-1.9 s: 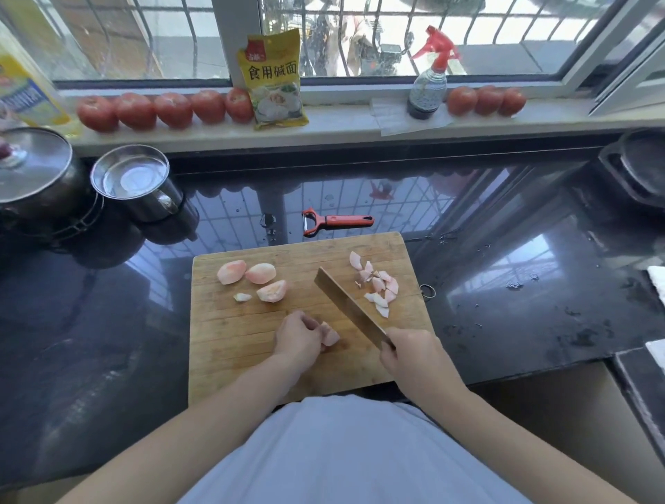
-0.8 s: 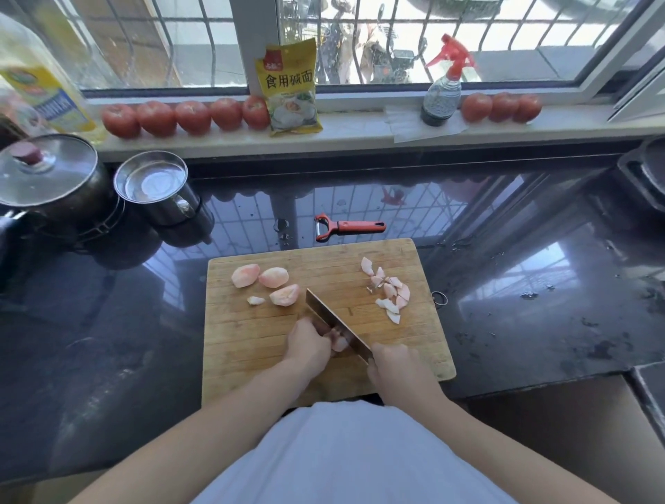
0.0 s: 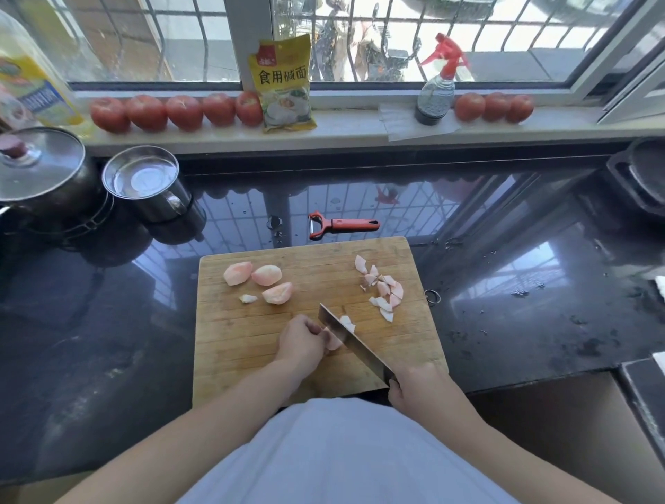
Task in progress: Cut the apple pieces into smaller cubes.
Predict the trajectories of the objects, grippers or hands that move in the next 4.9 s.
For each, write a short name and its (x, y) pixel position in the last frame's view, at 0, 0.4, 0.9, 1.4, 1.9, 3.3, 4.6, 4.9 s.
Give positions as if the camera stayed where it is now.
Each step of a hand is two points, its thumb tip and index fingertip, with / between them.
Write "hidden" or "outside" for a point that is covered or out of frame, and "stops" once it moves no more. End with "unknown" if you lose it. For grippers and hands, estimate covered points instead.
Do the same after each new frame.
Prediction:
cleaver with wooden handle: (356, 345) (337, 334) (370, 309) (351, 342) (344, 352) (382, 303) (351, 341) (350, 343)
left hand: (324, 330)/(320, 332) (324, 333)/(322, 329) (319, 336)/(313, 342) (328, 338)/(332, 358) (323, 335)/(338, 356) (325, 336)/(325, 337) (324, 341)/(332, 355) (324, 341)/(333, 356)
right hand: (396, 379)/(399, 387) (376, 362)/(377, 373) (402, 343)/(413, 360) (389, 372)/(395, 382) (408, 416)/(407, 406) (410, 340)/(417, 357) (385, 377)/(394, 393) (383, 378)/(392, 392)

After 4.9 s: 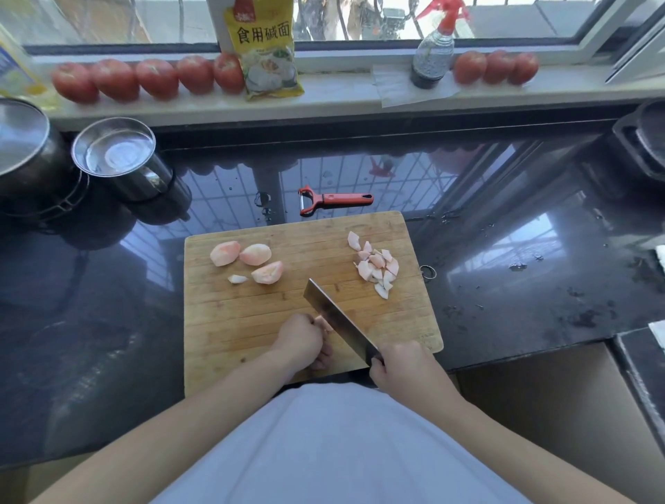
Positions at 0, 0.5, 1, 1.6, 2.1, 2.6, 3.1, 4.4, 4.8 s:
cleaver with wooden handle: (343, 322) (342, 322) (335, 320) (339, 322) (340, 321) (339, 319) (340, 319) (325, 310) (359, 280)
left hand: (316, 320)/(326, 335) (315, 321)/(329, 336) (328, 329)/(331, 339) (317, 326)/(327, 335) (318, 325)/(325, 334) (317, 325)/(324, 332) (317, 324)/(324, 333) (317, 323)/(335, 328) (328, 319)/(328, 329)
right hand: (376, 356)/(386, 369) (377, 355)/(382, 363) (375, 355)/(378, 366) (375, 353)/(383, 367) (373, 353)/(385, 370) (374, 354)/(384, 369) (374, 356)/(380, 366) (360, 345)/(362, 353) (391, 310)/(396, 324)

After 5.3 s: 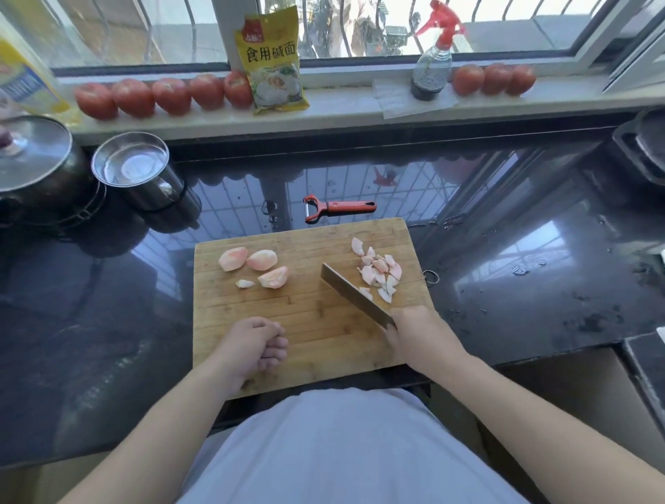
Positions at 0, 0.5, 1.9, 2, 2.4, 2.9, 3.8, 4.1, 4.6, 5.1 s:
cleaver with wooden handle: (359, 297) (380, 313) (401, 290) (388, 289) (379, 288) (378, 288) (409, 296) (384, 293) (346, 308) (350, 312)
peeled apple wedge: (273, 277) (273, 277) (273, 277) (273, 277) (273, 277) (273, 277) (282, 303) (284, 311) (323, 327) (325, 319)
left hand: (277, 326)/(283, 334) (334, 291)/(352, 292) (322, 292)/(329, 311) (320, 305)/(309, 328) (226, 268)/(229, 265) (246, 280)/(245, 271) (283, 268)/(281, 264) (279, 299)/(273, 296) (309, 315)/(307, 316) (320, 313)/(322, 315)
right hand: (392, 319)/(396, 332) (440, 321)/(421, 313) (426, 326)/(443, 342) (412, 323)/(431, 335) (405, 322)/(418, 335) (405, 321)/(409, 335) (431, 332)/(433, 345) (410, 328)/(418, 343) (378, 336)/(385, 354) (382, 341)/(389, 352)

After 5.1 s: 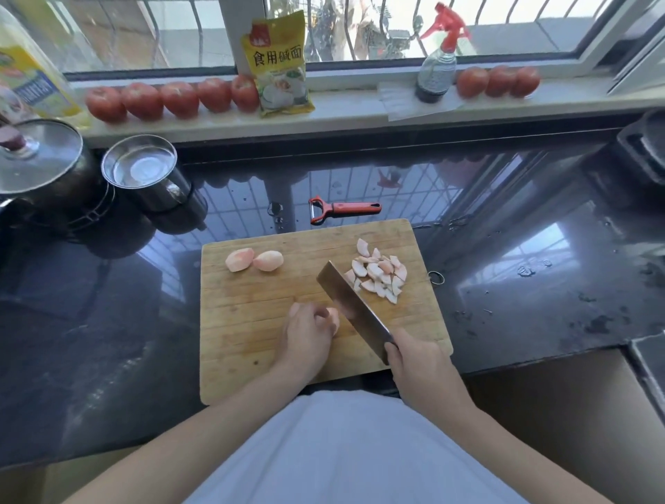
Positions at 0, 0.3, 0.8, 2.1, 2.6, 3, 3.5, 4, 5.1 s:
cleaver with wooden handle: (356, 312) (342, 323) (348, 331) (372, 305) (350, 338) (375, 342) (358, 298) (357, 312) (346, 311)
left hand: (326, 313)/(328, 315) (325, 321)/(313, 318) (333, 313)/(318, 316) (273, 294)/(279, 296) (321, 307)/(324, 297) (328, 304)/(318, 297) (323, 298)/(329, 295) (336, 320)/(336, 318) (331, 321)/(334, 327)
right hand: (389, 341)/(395, 352) (388, 371)/(390, 367) (416, 399)/(405, 382) (404, 333)/(410, 349) (410, 368)/(384, 348) (430, 359)/(411, 345) (384, 329)/(388, 342) (387, 345)/(394, 360) (383, 350)/(383, 356)

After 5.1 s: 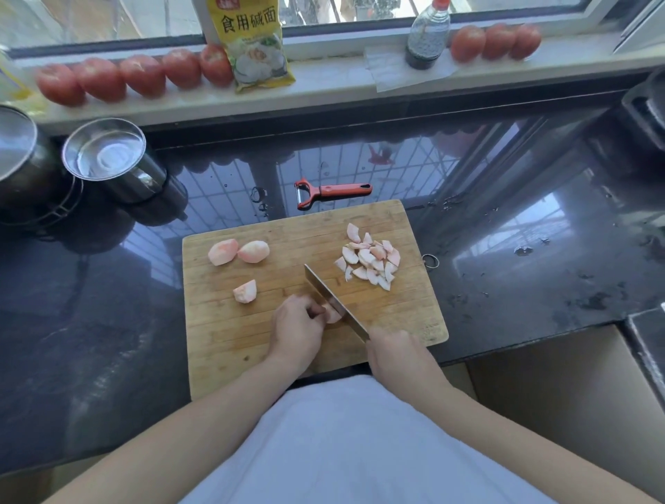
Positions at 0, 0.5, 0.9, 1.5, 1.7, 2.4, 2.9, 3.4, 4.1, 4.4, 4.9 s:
cleaver with wooden handle: (337, 302) (345, 315) (346, 315) (346, 313) (344, 316) (351, 291) (344, 313) (337, 313) (347, 305) (342, 314) (340, 314)
right hand: (377, 342)/(376, 347) (387, 354)/(394, 363) (396, 360)/(398, 366) (390, 350)/(396, 360) (388, 352)/(395, 362) (389, 329)/(395, 346) (384, 349)/(389, 358) (381, 343)/(383, 354) (380, 338)/(389, 352) (379, 346)/(387, 354) (382, 346)/(386, 357)

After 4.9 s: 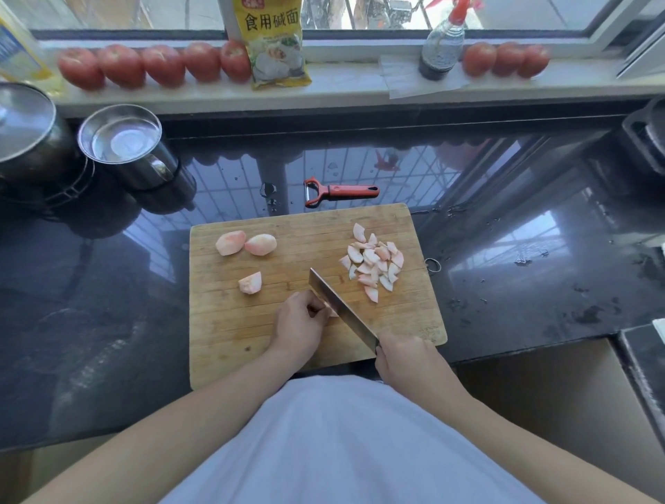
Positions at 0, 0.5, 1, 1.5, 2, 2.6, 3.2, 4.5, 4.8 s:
cleaver with wooden handle: (344, 310) (323, 288) (361, 298) (343, 301) (351, 300) (349, 304) (369, 293) (354, 280) (347, 281)
peeled apple wedge: (331, 311) (329, 312) (332, 306) (332, 306) (332, 305) (332, 306) (338, 300) (336, 290) (333, 288)
left hand: (325, 306)/(325, 314) (323, 312)/(326, 315) (328, 307)/(325, 313) (326, 300)/(329, 306) (323, 300)/(329, 305) (325, 299)/(333, 309) (334, 296)/(343, 284) (333, 286)/(333, 289) (335, 288)/(332, 288)
right hand: (383, 344)/(387, 354) (361, 322)/(362, 331) (392, 331)/(399, 349) (373, 333)/(381, 348) (380, 335)/(389, 353) (377, 336)/(384, 348) (398, 329)/(407, 346) (381, 321)/(388, 339) (374, 319)/(378, 332)

